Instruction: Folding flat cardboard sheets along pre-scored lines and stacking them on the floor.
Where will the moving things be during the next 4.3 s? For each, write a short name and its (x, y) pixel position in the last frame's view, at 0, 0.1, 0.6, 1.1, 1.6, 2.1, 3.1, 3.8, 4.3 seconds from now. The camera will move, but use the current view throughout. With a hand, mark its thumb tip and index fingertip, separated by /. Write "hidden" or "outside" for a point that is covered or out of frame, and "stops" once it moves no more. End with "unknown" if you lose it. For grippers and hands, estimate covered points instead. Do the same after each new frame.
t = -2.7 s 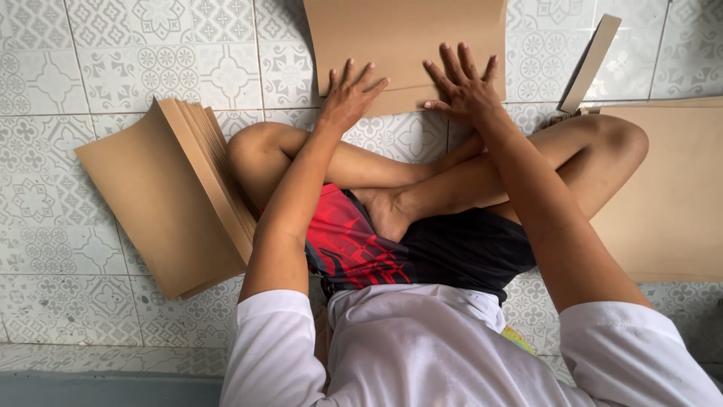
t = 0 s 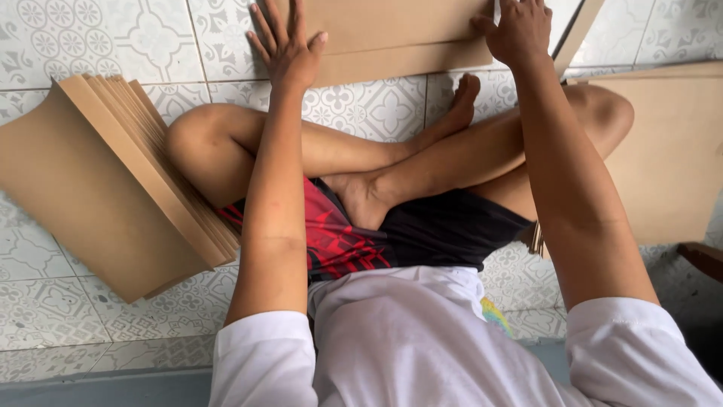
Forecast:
brown cardboard sheet: (390, 18) (391, 17) (378, 9) outside outside outside outside outside (388, 19)
left hand: (324, 33)/outside (326, 33)/outside (330, 46)/(321, 11) (343, 48)/(345, 44) (305, 32)/outside outside (293, 54)/(281, 39) (290, 40)/(282, 25) (298, 45)/(295, 49)
right hand: (478, 19)/outside (473, 20)/(488, 5) (473, 10)/(495, 8) (452, 35)/(458, 23) (345, 115)/(342, 101) (493, 25)/outside (481, 5)/(496, 17) (483, 27)/(484, 28) (470, 33)/(480, 31)

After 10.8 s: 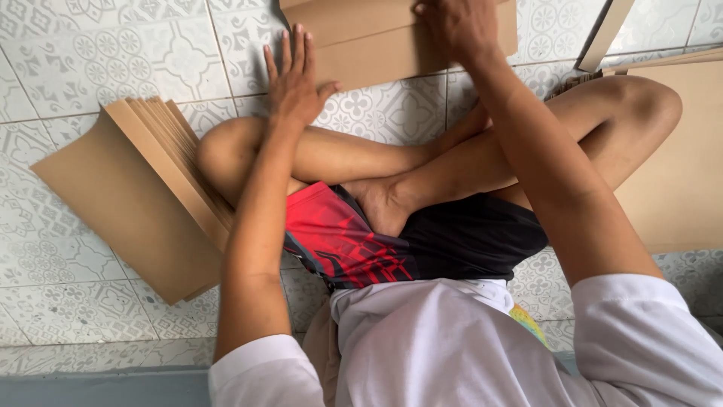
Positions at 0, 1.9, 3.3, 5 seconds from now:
brown cardboard sheet: (367, 14) (400, 21) (395, 21) (438, 9)
left hand: (339, 80)/(304, 33) (358, 29)/(372, 1) (367, 38)/(369, 4) (341, 22)/(332, 5)
right hand: (425, 6)/outside (448, 14)/outside unknown

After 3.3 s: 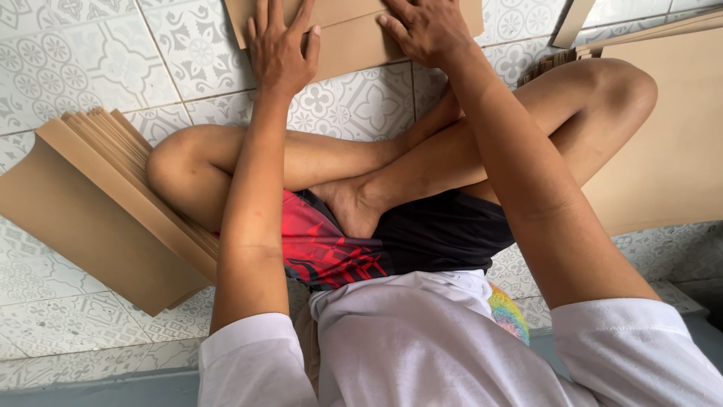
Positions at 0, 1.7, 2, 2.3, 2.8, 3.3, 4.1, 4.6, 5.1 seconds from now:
brown cardboard sheet: (345, 9) outside (331, 4) (357, 2) outside (344, 2) (338, 28) (185, 225) (159, 267)
left hand: (316, 30)/outside (287, 12)/outside outside (263, 2)/outside outside (348, 70)/(322, 43) (259, 38)/(245, 27) (134, 212)/(130, 197) (158, 279)/(113, 287)

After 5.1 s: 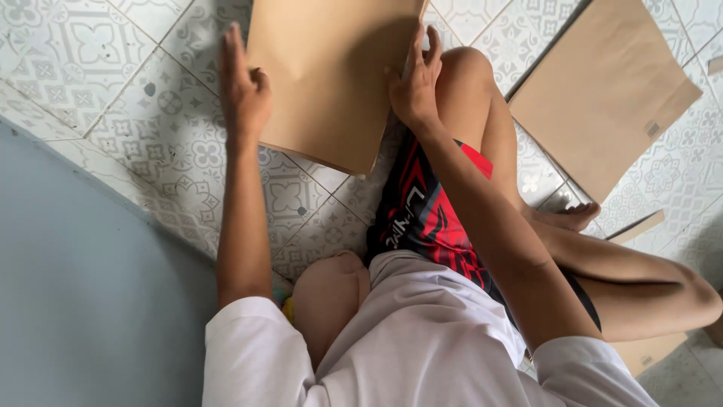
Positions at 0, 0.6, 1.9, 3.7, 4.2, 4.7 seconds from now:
brown cardboard sheet: (333, 70) (327, 68) outside stops
brown cardboard sheet: (604, 96) (604, 96) (604, 96) (503, 96) (510, 95) (516, 93)
left hand: (257, 75)/(234, 26) (268, 56)/(258, 25) (520, 34)/(538, 17) (494, 64)/(497, 47) (509, 53)/(513, 41) (533, 65)/(540, 24)
right hand: (391, 72)/(418, 22) (378, 81)/(397, 41) (600, 160)/(613, 156) unknown

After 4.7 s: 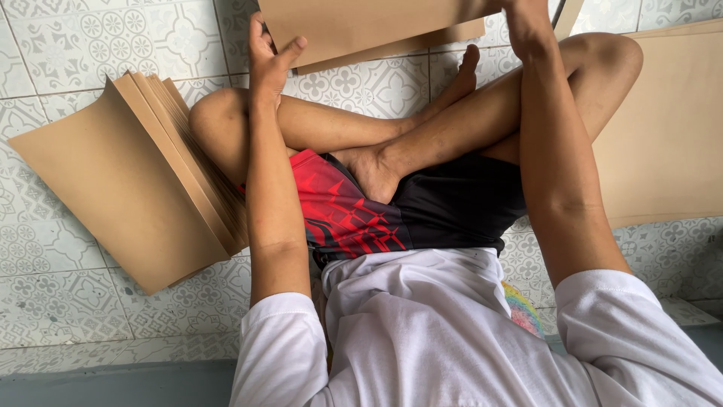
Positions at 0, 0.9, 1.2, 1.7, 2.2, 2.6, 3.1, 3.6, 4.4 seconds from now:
brown cardboard sheet: (382, 20) (389, 10) (386, 16) (385, 20) (387, 26) (389, 27) (377, 25) (376, 18) (367, 10)
left hand: (302, 39)/(271, 9) (315, 41)/(309, 19) (316, 37)/(309, 19) (314, 29)/(305, 21) (310, 27)/(305, 22) (306, 31)/(297, 18) (302, 26)/(295, 28) (305, 29)/(299, 27) (295, 19)/(290, 20)

